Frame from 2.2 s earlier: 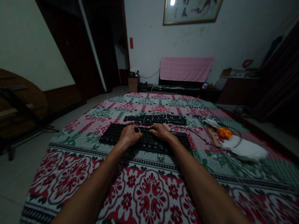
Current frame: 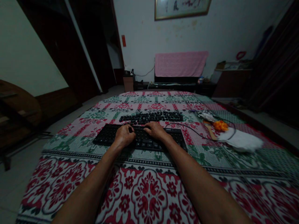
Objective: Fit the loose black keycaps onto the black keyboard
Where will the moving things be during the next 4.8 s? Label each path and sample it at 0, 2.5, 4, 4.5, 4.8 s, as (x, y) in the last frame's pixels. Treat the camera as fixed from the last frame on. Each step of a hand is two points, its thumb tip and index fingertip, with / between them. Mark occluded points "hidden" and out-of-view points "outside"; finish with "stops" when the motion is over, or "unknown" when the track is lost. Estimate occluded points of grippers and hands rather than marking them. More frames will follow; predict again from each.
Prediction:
small black prying tool: (131, 129) (127, 124) (128, 124) (129, 125) (132, 128)
black keycap: hidden (143, 123) (152, 123) (153, 121) hidden
left hand: (133, 134)/(133, 132) (134, 122)/(131, 122) (135, 122)/(132, 123) (136, 126)/(133, 125) (137, 133)/(136, 131)
right hand: (144, 129)/(144, 127) (144, 126)/(144, 120) (154, 123)/(151, 121) (154, 122)/(152, 121) (150, 130)/(149, 129)

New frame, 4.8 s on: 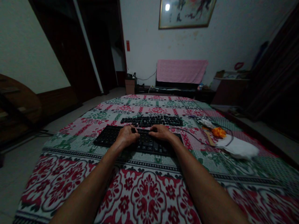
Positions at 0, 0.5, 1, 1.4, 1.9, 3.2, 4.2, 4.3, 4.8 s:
small black prying tool: (134, 130) (137, 132) (136, 132) (134, 132) (140, 134) (136, 133) (131, 130) (130, 129) (130, 127)
left hand: (138, 135)/(137, 134) (140, 136)/(139, 136) (138, 137)/(138, 136) (139, 138)/(138, 136) (140, 138)/(141, 136) (137, 138)/(138, 135) (135, 135)/(134, 131) (135, 134)/(133, 130) (138, 130)/(133, 126)
right hand: (150, 133)/(150, 132) (150, 133)/(150, 131) (150, 133)/(150, 131) (150, 133)/(150, 131) (150, 133)/(150, 131) (149, 134)/(149, 131) (149, 134)/(148, 131) (147, 134)/(145, 130) (139, 138)/(138, 134)

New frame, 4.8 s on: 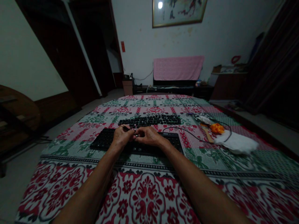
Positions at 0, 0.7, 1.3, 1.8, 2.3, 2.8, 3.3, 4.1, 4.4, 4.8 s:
small black prying tool: (126, 129) (126, 129) (125, 129) (126, 129) (126, 129) (127, 129) (135, 134) (141, 138) (141, 136) (140, 131)
black keycap: (136, 133) (135, 131) (153, 126) (153, 126) (153, 126) (152, 125) hidden hidden hidden hidden
right hand: (136, 139)/(135, 136) (135, 136)/(135, 132) (155, 127)/(153, 128) (155, 129)/(153, 128) (155, 127)/(153, 127) (154, 126)/(153, 126) (149, 134)/(146, 134) (153, 131)/(151, 132) stops

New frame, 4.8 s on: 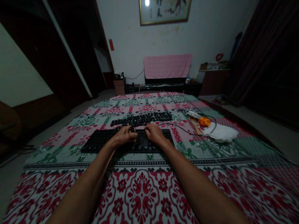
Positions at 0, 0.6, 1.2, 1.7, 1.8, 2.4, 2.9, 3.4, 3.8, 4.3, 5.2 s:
small black prying tool: (132, 129) (126, 125) (119, 124) (121, 124) (121, 125) (122, 125) (125, 125) (140, 133) (139, 132) (143, 135) (142, 135)
black keycap: hidden (134, 129) (141, 127) (153, 122) (154, 122) (152, 122) hidden hidden hidden hidden hidden
left hand: (138, 137)/(136, 134) (132, 126)/(128, 126) (126, 125)/(123, 125) (127, 125)/(124, 124) (127, 125)/(125, 124) (128, 125)/(125, 125) (133, 127)/(130, 126) (149, 138)/(146, 136) (146, 138)/(144, 136) (146, 140)/(146, 139) (147, 140)/(146, 140)
right hand: (146, 130)/(144, 130) (134, 135)/(136, 132) (143, 130)/(141, 130) (155, 122)/(152, 121) (155, 122)/(153, 121) (155, 124)/(152, 123) (157, 124)/(156, 124) (160, 132)/(158, 130) (156, 132)/(155, 129) stops

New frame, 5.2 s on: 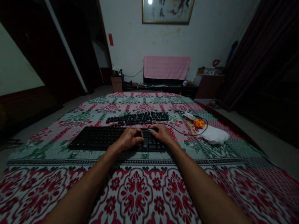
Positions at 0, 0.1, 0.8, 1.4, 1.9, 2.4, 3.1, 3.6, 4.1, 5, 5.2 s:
small black prying tool: (139, 133) (138, 133) (140, 132) (139, 132) (133, 129) (131, 126) (141, 127) (143, 122) (141, 121) (139, 121) (142, 122)
black keycap: hidden hidden hidden hidden hidden (141, 130) (147, 130) (151, 124) (148, 123) (147, 124) (149, 123)
left hand: (143, 139)/(143, 139) (143, 139)/(142, 139) (145, 137)/(141, 136) (140, 137)/(139, 135) (137, 134)/(136, 131) (139, 128)/(136, 128) (147, 128)/(145, 128) (149, 122)/(147, 122) (147, 121)/(144, 121) (146, 122)/(143, 122) (149, 123)/(145, 123)
right hand: (151, 131)/(150, 128) (151, 131)/(150, 128) (147, 138)/(146, 128) (147, 155)/(144, 130) (145, 150)/(143, 130) (140, 135)/(139, 133) (147, 135)/(147, 134) (150, 127)/(150, 127) (148, 126)/(149, 125) (148, 125)/(146, 124) (149, 122)/(148, 123)

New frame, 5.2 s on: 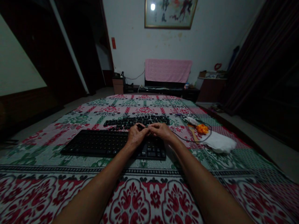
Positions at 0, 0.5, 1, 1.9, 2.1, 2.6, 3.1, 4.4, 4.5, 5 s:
black keycap: (149, 128) (155, 124) (154, 126) (155, 126) (154, 126) (154, 126) (155, 126) hidden hidden hidden
left hand: (148, 128)/(144, 128) (141, 126)/(139, 125) (141, 129)/(141, 128) (141, 129)/(139, 128) stops
right hand: (149, 127)/(148, 128) (157, 124)/(154, 123) (155, 126)/(153, 127) (156, 127)/(154, 127) (156, 127)/(154, 128) (158, 128)/(155, 126) (158, 129)/(155, 128) (155, 135)/(152, 136) (155, 138)/(151, 139) (156, 135)/(154, 137)

